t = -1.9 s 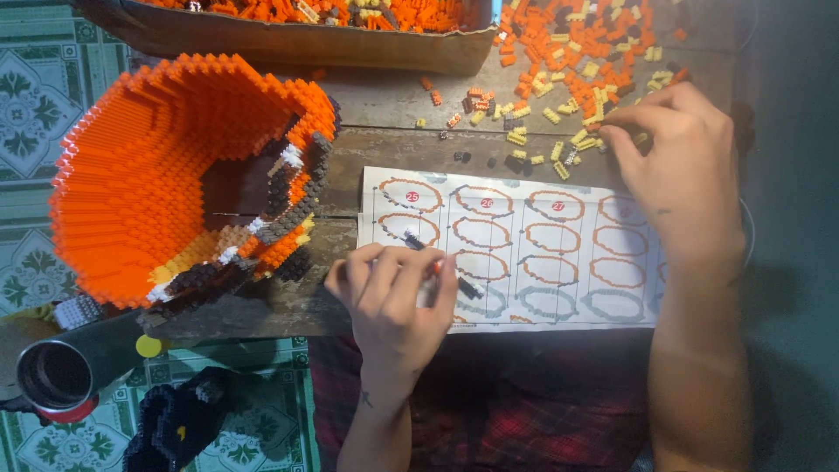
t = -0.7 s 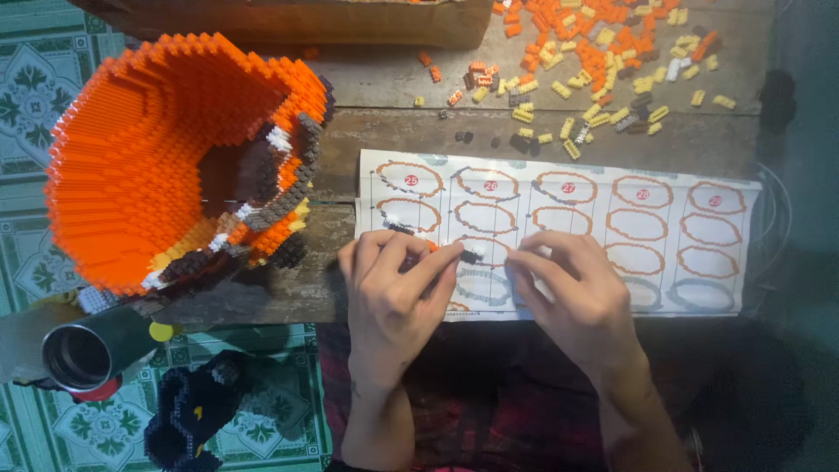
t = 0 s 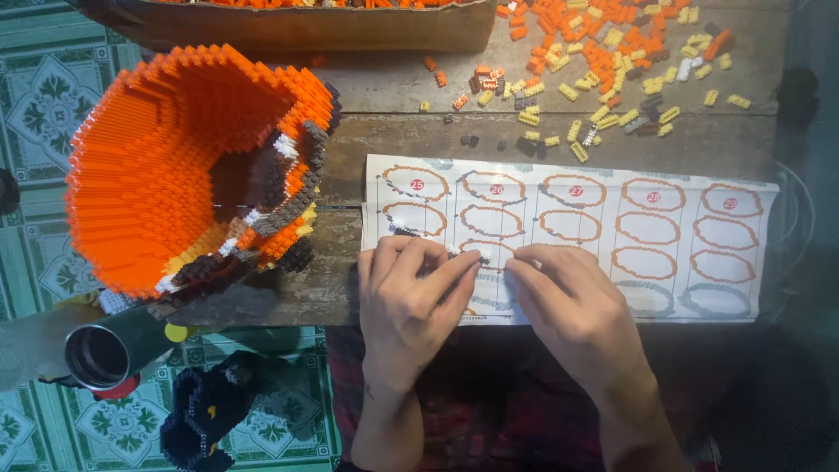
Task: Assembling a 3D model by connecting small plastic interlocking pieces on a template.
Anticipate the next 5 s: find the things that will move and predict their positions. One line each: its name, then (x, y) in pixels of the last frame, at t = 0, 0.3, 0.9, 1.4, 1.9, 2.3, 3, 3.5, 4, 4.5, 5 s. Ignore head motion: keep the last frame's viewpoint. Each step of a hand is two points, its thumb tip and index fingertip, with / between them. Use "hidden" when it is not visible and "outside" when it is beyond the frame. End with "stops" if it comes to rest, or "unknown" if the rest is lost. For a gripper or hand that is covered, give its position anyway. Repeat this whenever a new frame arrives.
black and orange brick strip: (440, 248) (433, 241) (435, 240) (431, 238) (432, 239) (438, 245) (496, 236) (488, 233) stops
small dark brick: hidden (506, 260) (488, 246) (482, 243) (477, 244) hidden hidden hidden hidden hidden hidden
left hand: (475, 260)/(479, 255) (477, 262)/(485, 252) (467, 252)/(470, 242) (466, 254)/(469, 240) (465, 254)/(471, 240) (457, 262)/(464, 251) (447, 255)/(441, 251) (441, 290)/(438, 254) outside outside (347, 18)/outside
right hand: (516, 275)/(513, 267) (511, 272)/(514, 266) (493, 258)/(496, 254) (489, 252)/(491, 248) (493, 250)/(486, 253) (493, 255)/(484, 256) (551, 256)/(553, 240) (543, 254)/(547, 234) (552, 244)/(550, 232) (554, 235)/(551, 225) (554, 235)/(551, 226)

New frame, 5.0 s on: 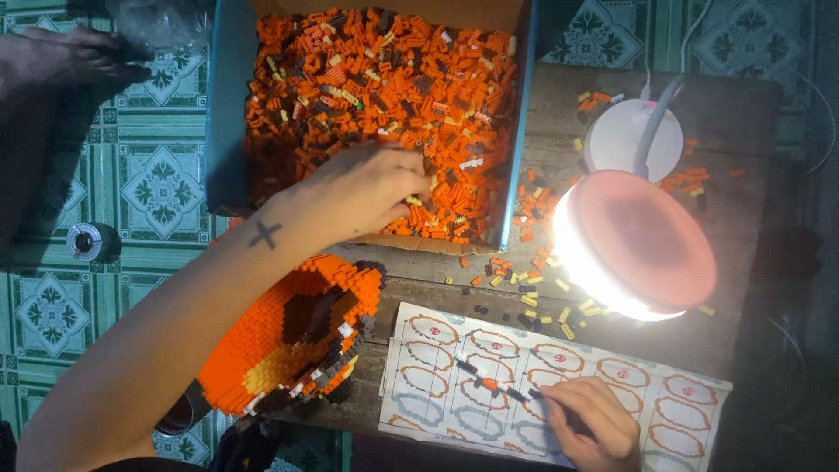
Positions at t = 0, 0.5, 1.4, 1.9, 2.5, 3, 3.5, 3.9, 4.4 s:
left hand: (402, 215)/(420, 197) (387, 194)/(405, 172) (334, 171)/(349, 153) (310, 169)/(311, 141) (372, 119)/(387, 96) (398, 130)/(400, 120) (377, 320)/(386, 324) outside/(461, 466) (538, 442)/(528, 429)
right hand: (544, 399)/(542, 391) (549, 399)/(548, 390) (553, 398)/(551, 389) (553, 396)/(551, 387) (556, 397)/(554, 389) (558, 393)/(554, 388) (552, 398)/(549, 391) (574, 407)/(556, 392) (540, 428)/(539, 432)

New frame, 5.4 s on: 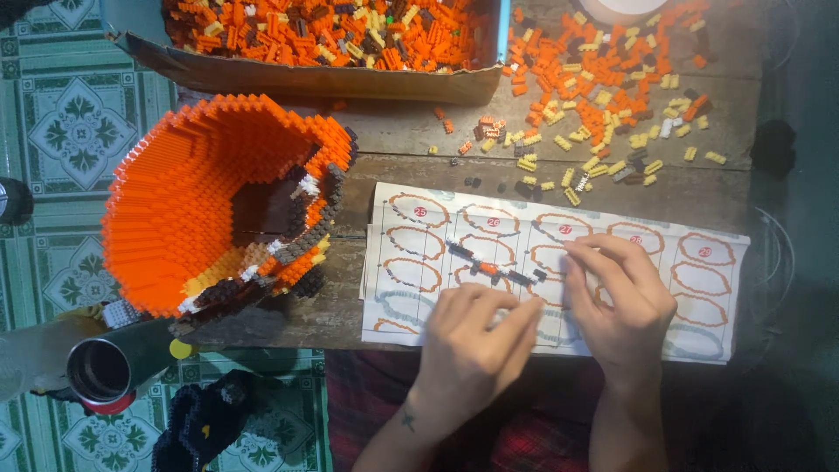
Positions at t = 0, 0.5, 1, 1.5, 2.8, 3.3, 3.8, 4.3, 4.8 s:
left hand: (535, 308)/(535, 297) (534, 294)/(538, 273) (529, 288)/(535, 269) (533, 286)/(541, 269) (528, 293)/(542, 274) (534, 298)/(549, 286) (533, 292)/(547, 278) (528, 292)/(539, 274) (527, 283)/(539, 268)
right hand: (571, 254)/(570, 247) (561, 254)/(562, 256) (553, 267)/(561, 268) (546, 269)/(553, 269) (553, 279)/(550, 284) (547, 113)/(557, 96) (554, 108)/(559, 95) (572, 270)/(573, 265) (555, 277)/(560, 278)

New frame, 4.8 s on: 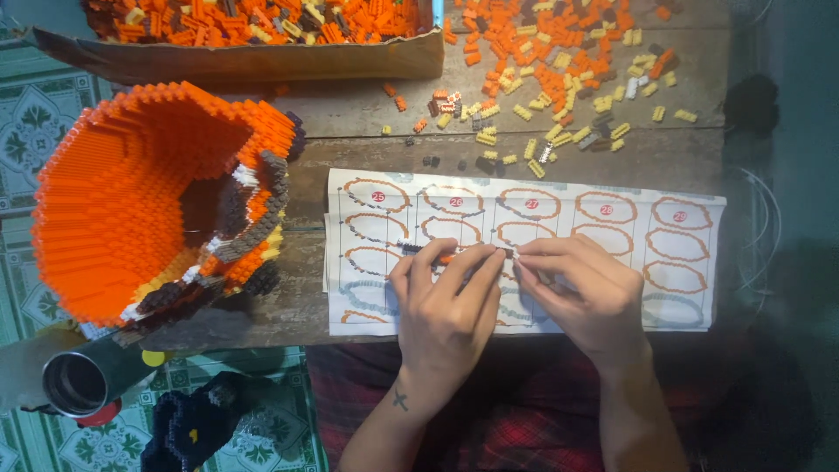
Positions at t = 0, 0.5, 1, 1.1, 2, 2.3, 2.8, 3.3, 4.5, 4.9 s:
right hand: (520, 260)/(524, 262) (516, 260)/(520, 261) (617, 161)/(596, 150) (669, 89)/(651, 72) (599, 57)/(578, 5) (603, 64)/(588, 37) outside outside (561, 261)/(560, 255) (569, 257)/(561, 249)

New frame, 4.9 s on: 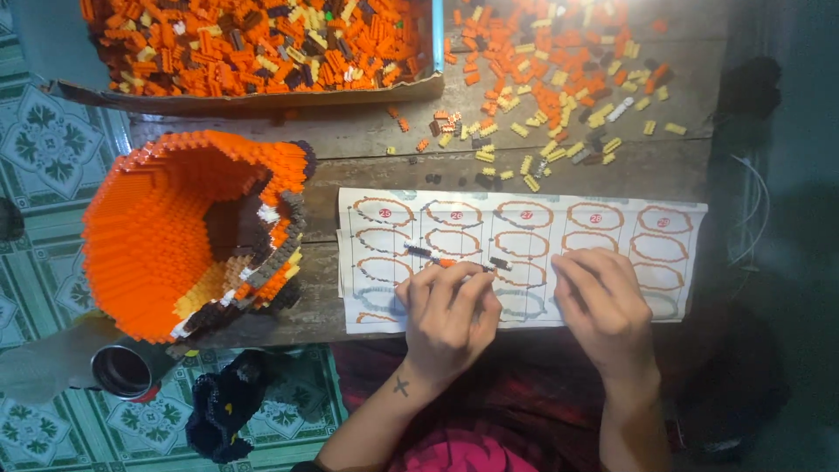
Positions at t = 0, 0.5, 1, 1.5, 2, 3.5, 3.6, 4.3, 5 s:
left hand: (486, 284)/(493, 276) (487, 308)/(495, 305) (459, 337)/(464, 342) (467, 364)/(472, 358) (506, 395)/(499, 395) (576, 372)/(554, 365) (579, 372)/(555, 365) (508, 357)/(495, 322) unknown

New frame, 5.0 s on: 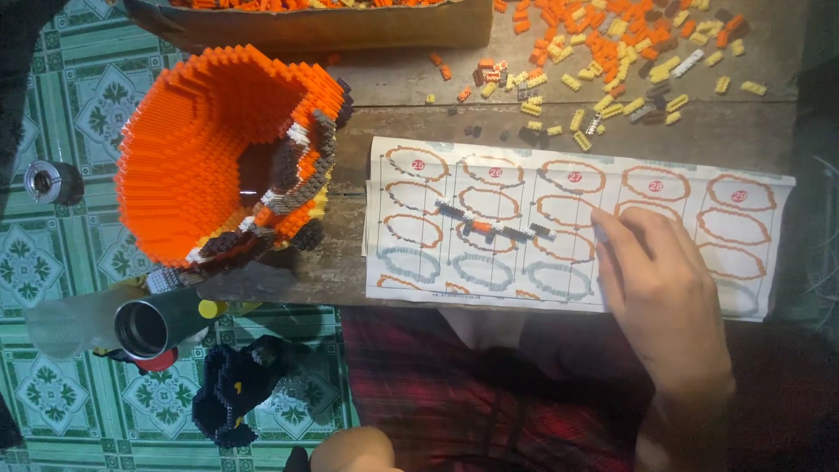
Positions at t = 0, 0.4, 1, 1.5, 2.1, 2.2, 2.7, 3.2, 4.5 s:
right hand: (604, 248)/(598, 215) (600, 242)/(598, 214) (560, 238)/(561, 230) (561, 241)/(563, 239) (562, 239)/(565, 243) (561, 239)/(565, 243) (584, 243)/(573, 226) (609, 238)/(589, 220) (596, 228)/(598, 230)

